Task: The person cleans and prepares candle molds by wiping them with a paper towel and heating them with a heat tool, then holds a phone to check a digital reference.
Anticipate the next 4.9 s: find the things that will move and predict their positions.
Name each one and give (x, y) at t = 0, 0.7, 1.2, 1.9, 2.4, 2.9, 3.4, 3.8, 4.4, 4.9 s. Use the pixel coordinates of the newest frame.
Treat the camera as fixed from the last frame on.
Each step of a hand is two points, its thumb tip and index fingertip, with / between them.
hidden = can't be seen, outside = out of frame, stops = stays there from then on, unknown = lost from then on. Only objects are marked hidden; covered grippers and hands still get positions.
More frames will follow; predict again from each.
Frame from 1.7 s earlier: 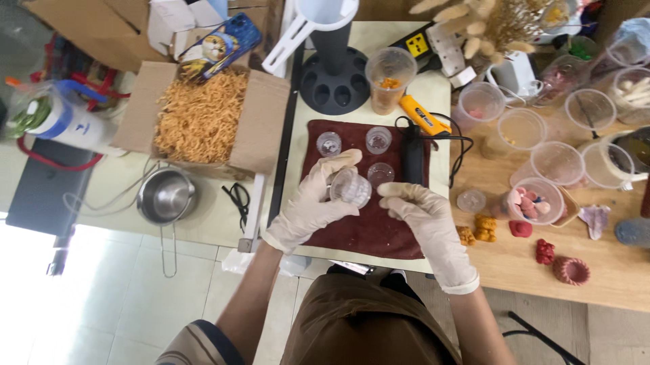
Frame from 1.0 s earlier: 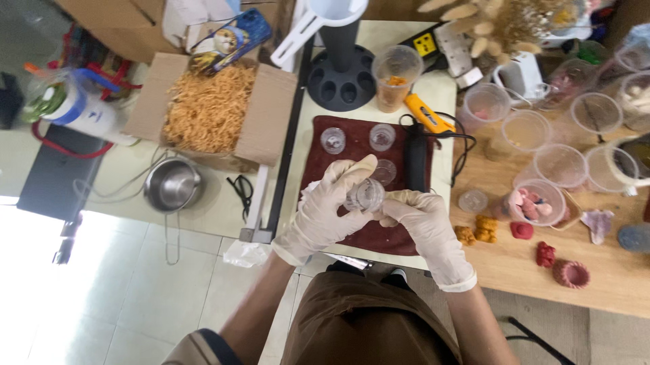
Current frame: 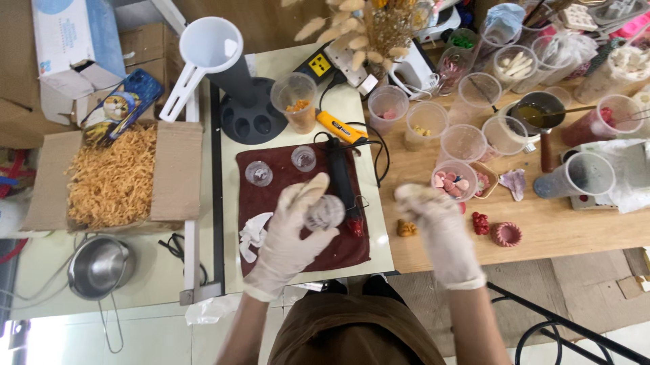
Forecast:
small clear glass candle mold: (325, 213) (275, 223) (301, 227) (303, 231) (304, 234) (304, 234) (304, 234) (304, 234) (316, 217) (322, 214)
small clear glass candle mold: (308, 190) (308, 190) (308, 190) (308, 190) (308, 190) (311, 191) (343, 155) (336, 159) stops
black heat gun with red nozzle: (343, 186) (343, 186) (341, 184) (372, 199) (388, 206) (388, 215) (394, 212) (345, 187) (326, 181) (330, 173)
left hand: (335, 236)/(326, 183) (287, 236)/(268, 196) (310, 235)/(286, 196) (328, 208)/(300, 170) (315, 211)/(284, 179) (322, 200)/(301, 165) (346, 168)/(323, 125) (272, 244)/(259, 219) (316, 229)/(302, 190) (326, 233)/(297, 195)
right hand: (409, 198)/(406, 196) (457, 124)/(477, 136) (332, 189)/(343, 159) (382, 193)/(369, 168) (396, 196)/(396, 182) (392, 209)/(391, 191) (432, 177)/(408, 183) (397, 149)/(365, 152) (368, 154)/(344, 152) (335, 156)/(339, 148)

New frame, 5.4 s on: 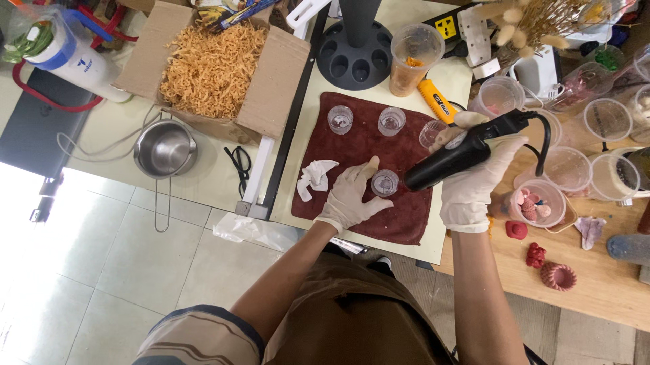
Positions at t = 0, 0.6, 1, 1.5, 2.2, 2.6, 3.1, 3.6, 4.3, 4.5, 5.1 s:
black heat gun with red nozzle: (462, 154) (480, 163) (465, 169) (459, 157) (470, 166) (500, 198) (489, 207) (487, 200) (450, 144) (444, 144) (437, 143)
crumpled white paper towel: (316, 177) (316, 177) (316, 177) (316, 177) (316, 177) (316, 177) (328, 167) (351, 178) stops
left hand: (389, 206)/(373, 158) (388, 204)/(373, 158) (438, 172)/(434, 125) (491, 147)/(503, 128) (520, 176)/(537, 106) (361, 143)/(353, 116) (325, 188)/(328, 159) (345, 188)/(347, 173) stops
right hand: (531, 140)/(462, 125) (561, 155)/(486, 146) (533, 156)/(491, 138) (452, 169)/(458, 137) (452, 164)/(463, 157) (503, 187)/(520, 186) (494, 198)/(503, 194) (496, 189)/(514, 187) (428, 136)/(448, 126) (420, 139)/(442, 128) (412, 140)/(436, 127)

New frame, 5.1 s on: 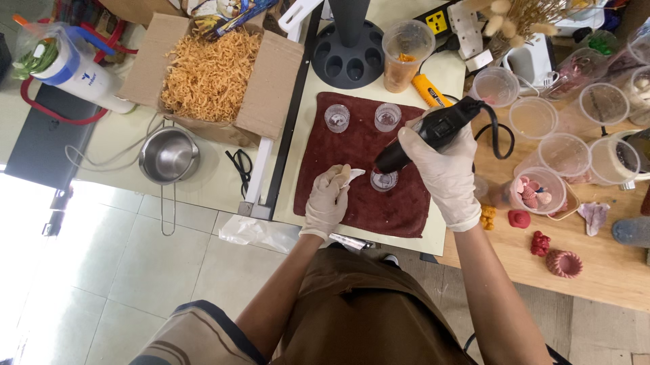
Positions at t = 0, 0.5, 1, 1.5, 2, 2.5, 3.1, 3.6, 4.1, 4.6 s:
black heat gun with red nozzle: (429, 135) (432, 132) (430, 133) (435, 135) (444, 136) (435, 137) (425, 135) (443, 138) (453, 141) (466, 147)
left hand: (347, 189)/(347, 173) (347, 189)/(347, 174) (347, 190)/(348, 175) (398, 202)/(364, 141) (381, 196)/(374, 133) (374, 200)/(359, 155) (374, 199)/(359, 156) (383, 199)/(362, 148) (392, 193)/(378, 138) (397, 193)/(387, 132)
right hand: (403, 133)/(426, 120) (406, 133)/(426, 120) (403, 134)/(425, 121) (410, 131)/(433, 119) (418, 133)/(441, 122) (409, 136)/(431, 122) (401, 134)/(422, 121) (418, 136)/(441, 123) (431, 135)/(452, 123) (446, 138)/(467, 133)

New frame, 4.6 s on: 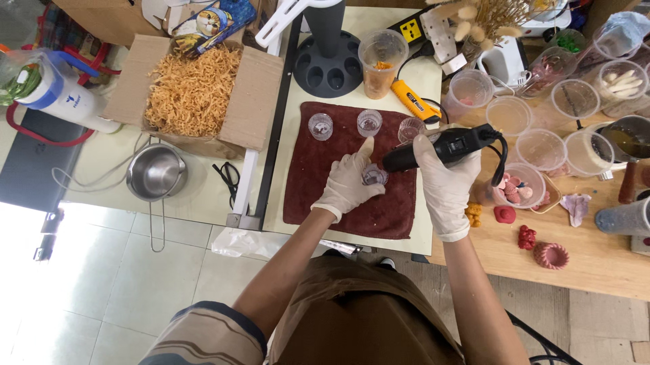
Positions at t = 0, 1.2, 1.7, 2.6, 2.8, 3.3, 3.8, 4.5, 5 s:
black heat gun with red nozzle: (440, 147) (434, 153) (433, 152) (428, 150) (425, 149) (424, 146) (420, 145) (424, 146) (428, 146)
left hand: (382, 196)/(367, 138) (340, 182)/(337, 162) (340, 182)/(337, 161) (341, 183)/(337, 162) (340, 182)/(337, 163) (341, 183)/(337, 163) (341, 183)/(337, 162) (386, 191)/(367, 150) (378, 190)/(368, 133)
right hand: (420, 140)/(439, 134) (412, 146)/(431, 138) (411, 145)/(431, 137) (406, 143)/(426, 132) (403, 143)/(423, 133) (401, 139)/(421, 130) (398, 139)/(418, 129) (403, 141)/(423, 131) (406, 139)/(428, 129)

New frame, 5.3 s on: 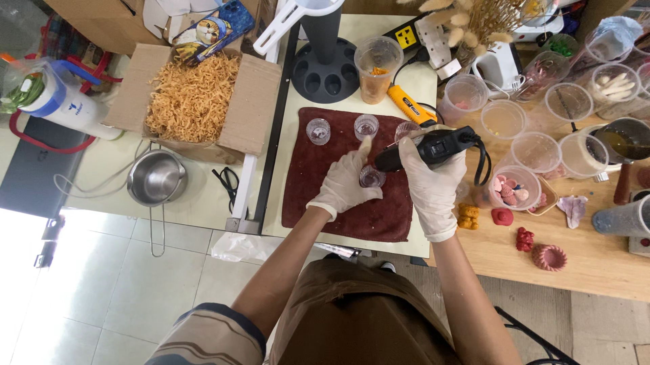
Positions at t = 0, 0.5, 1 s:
left hand: (376, 193)/(366, 136) (346, 191)/(333, 161) (346, 192)/(334, 161)

